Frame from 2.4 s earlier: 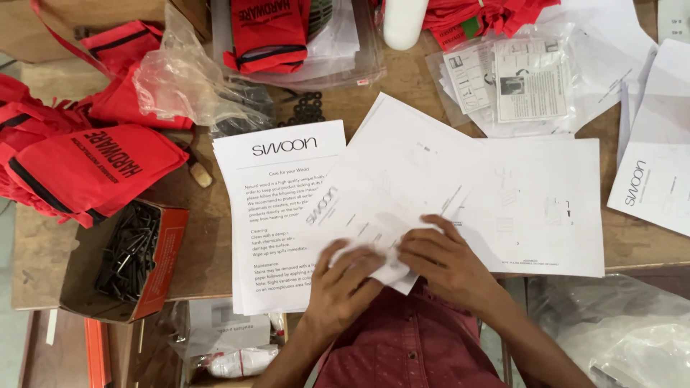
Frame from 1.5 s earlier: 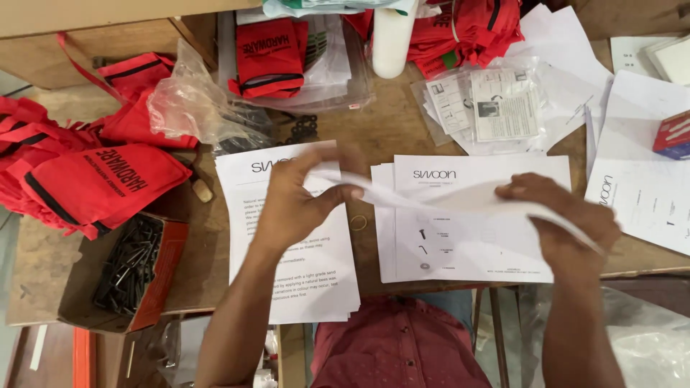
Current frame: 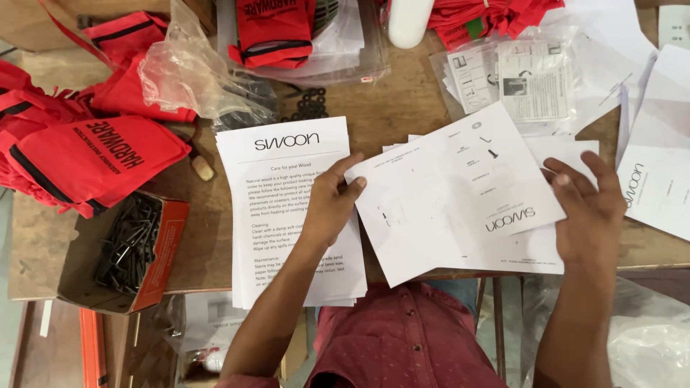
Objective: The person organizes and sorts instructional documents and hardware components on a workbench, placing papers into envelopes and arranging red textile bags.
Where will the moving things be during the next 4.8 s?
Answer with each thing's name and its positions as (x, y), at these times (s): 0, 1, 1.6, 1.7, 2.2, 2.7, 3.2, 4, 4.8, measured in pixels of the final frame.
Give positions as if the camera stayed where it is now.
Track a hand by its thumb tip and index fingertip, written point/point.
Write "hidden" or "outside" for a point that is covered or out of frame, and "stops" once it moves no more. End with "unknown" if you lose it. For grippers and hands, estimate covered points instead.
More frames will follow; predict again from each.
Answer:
white folded instruction sheets: (455, 194) (455, 180) (413, 197) (412, 197) (418, 211) (415, 207) (414, 210) (425, 201) (403, 177)
left hand: (365, 182)/(361, 157) (362, 175)/(368, 159) (358, 174)/(362, 157) (358, 175)/(362, 157) (360, 178)/(369, 162) (359, 180)/(365, 158) (371, 200)/(395, 166) (375, 192)/(412, 160) (447, 253)/(439, 212)
right hand: (552, 180)/(576, 153) (513, 213)/(523, 182) (451, 253)/(423, 239) (452, 254)/(421, 241) (444, 242)/(432, 210) (417, 196)/(421, 153) (425, 197)/(424, 155) (491, 247)/(489, 226) (461, 198)/(458, 188)

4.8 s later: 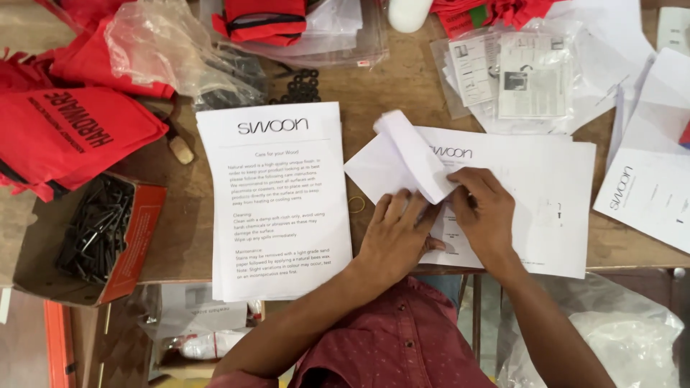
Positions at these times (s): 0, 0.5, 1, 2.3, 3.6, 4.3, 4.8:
white folded instruction sheets: (399, 162) (396, 172) (405, 169) (415, 162) (411, 166) (390, 180) (390, 192)
left hand: (440, 244)/(435, 202) (396, 240)/(399, 230) (382, 235)/(400, 217) (401, 232)/(402, 216) (411, 223)/(388, 126) (421, 218)/(396, 127) (341, 153)/(344, 128)
right hand: (457, 187)/(455, 176) (446, 213)/(425, 201) (436, 224)/(416, 206) (437, 218)/(419, 199) (418, 173)/(411, 144) (433, 187)/(447, 170) (452, 166)/(456, 158)

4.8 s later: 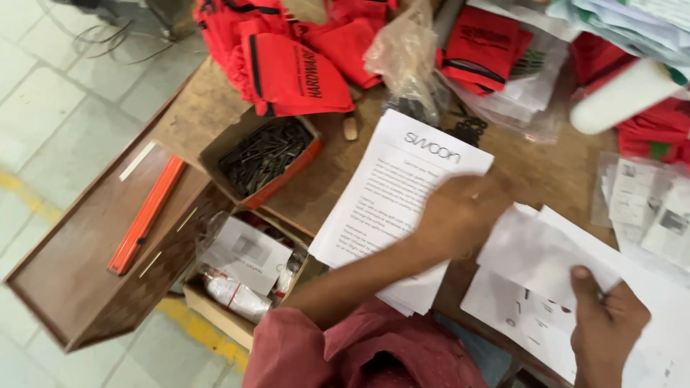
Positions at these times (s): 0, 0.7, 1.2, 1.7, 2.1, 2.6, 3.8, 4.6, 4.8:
white folded instruction sheets: (539, 254) (571, 253) (596, 236) (650, 281) stops
red hardware zip pouch: (296, 75) (340, 39) (579, 221) (545, 224) (537, 223) (532, 221) (508, 224) (511, 220) (530, 231)
left hand: (490, 204)/(507, 187) (331, 87)/(331, 70) (559, 280)/(579, 228) (532, 276)/(566, 247) (522, 282)/(559, 263) (531, 266)/(533, 255) (527, 277)/(522, 275) (519, 271)/(515, 259) (508, 260)/(511, 253)
right hand: (569, 272)/(574, 267) (580, 272)/(604, 268) (540, 286)/(547, 266) (552, 289)/(547, 283) (545, 291)/(542, 284) (543, 285)/(547, 276) (526, 289)/(524, 281) (536, 287)/(532, 282) (552, 287)/(547, 283)

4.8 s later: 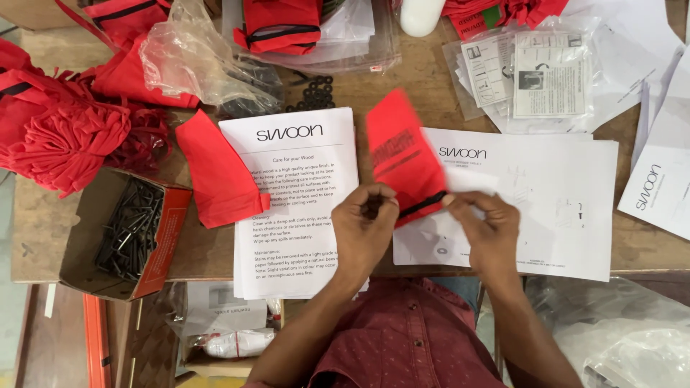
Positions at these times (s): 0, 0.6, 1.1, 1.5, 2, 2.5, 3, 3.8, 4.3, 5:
white folded instruction sheets: (464, 189) (464, 189) (481, 195) (542, 228) (489, 219) (486, 217) (487, 215) (482, 216) (487, 208) (492, 222)
red hardware zip pouch: (404, 160) (401, 153) (410, 147) (417, 151) (422, 156) (415, 150) (416, 143) (416, 146) (435, 147) (423, 157)
left hand: (395, 202)/(396, 192) (400, 212)/(397, 203) (408, 200)/(412, 186) (424, 202)/(426, 190) (436, 203)/(439, 196) (434, 212)/(439, 198) (462, 187)/(457, 166) (453, 188)/(457, 169) (434, 189)/(422, 158) (468, 194)/(461, 171)
right hand: (448, 200)/(443, 198) (450, 199)/(448, 194) (484, 195)/(487, 186) (544, 247)/(559, 226) (503, 231)/(508, 211) (496, 228)/(508, 210) (486, 229)/(496, 209) (478, 226)/(488, 208) (487, 221)/(499, 205) (483, 230)/(493, 220)

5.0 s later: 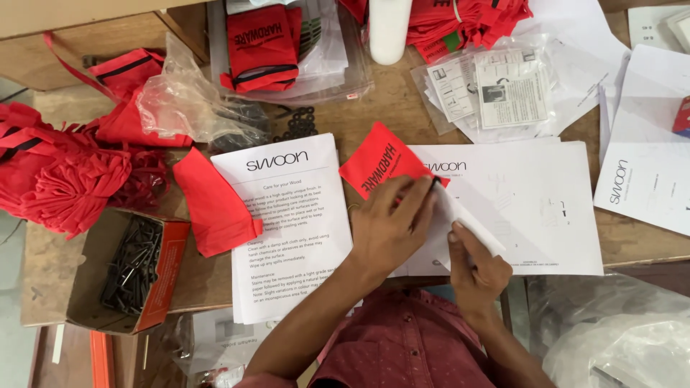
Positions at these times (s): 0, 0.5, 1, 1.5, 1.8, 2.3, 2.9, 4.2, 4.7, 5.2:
white folded instruction sheets: (458, 224) (454, 226) (453, 218) (442, 219) (453, 220) (454, 213) hidden hidden hidden hidden
red hardware zip pouch: (386, 170) (387, 167) (390, 169) (370, 163) (396, 170) (401, 169) (420, 177) (264, 70) stops
red hardware zip pouch: (213, 205) (213, 205) (213, 205) (213, 205) (213, 205) (213, 205) (213, 205) (191, 205) (292, 175) (366, 120)
Swoon assembly diagram sheet: (507, 205) (507, 205) (507, 205) (507, 205) (507, 205) (507, 205) (507, 205) (507, 205) (507, 205) (480, 198)
left hand: (430, 200)/(420, 179) (423, 212)/(413, 197) (418, 205)/(389, 183) (405, 197)/(374, 174) (426, 209)/(400, 187) (424, 209)/(407, 186) (419, 214)/(428, 202) (241, 236)/(214, 218) (276, 194)/(282, 182) (358, 163)/(357, 148)
right hand: (454, 234)/(460, 223) (453, 235)/(459, 224) (443, 227)/(454, 208) (469, 231)/(469, 228) (470, 223)/(471, 222) (439, 232)/(450, 219) (447, 225)/(448, 211) (310, 76)/(322, 64) (470, 217)/(468, 201) (469, 239)/(469, 218)

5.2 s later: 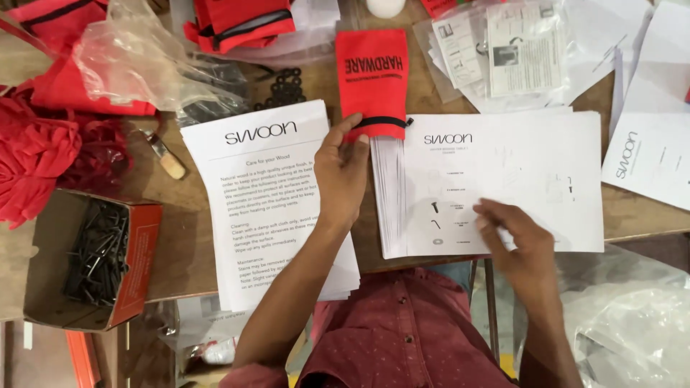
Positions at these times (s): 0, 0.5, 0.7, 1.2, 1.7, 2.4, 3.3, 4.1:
red hardware zip pouch: (372, 83) (361, 99) stops
Swoon assembly diagram sheet: (501, 183) (506, 188) (507, 188) (506, 184) (504, 184) (507, 184) (518, 181) (495, 194)
Swoon wood care sheet: (275, 203) (275, 203) (275, 203) (275, 203) (275, 203) (275, 204) (271, 206) (289, 210)
left hand: (362, 137)/(360, 117) (348, 251)/(348, 229) (342, 299)/(334, 261) (340, 298)/(330, 258) (340, 293)/(330, 257) (323, 281)/(324, 266) (301, 276)/(290, 262) (329, 305)/(329, 295)
right hand: (481, 224)/(482, 201) (471, 247)/(467, 235) (481, 237)/(487, 236) (473, 243)/(480, 239) (474, 242)/(477, 242) (474, 241)/(480, 239) (484, 232)/(489, 233) (450, 250)/(450, 240)

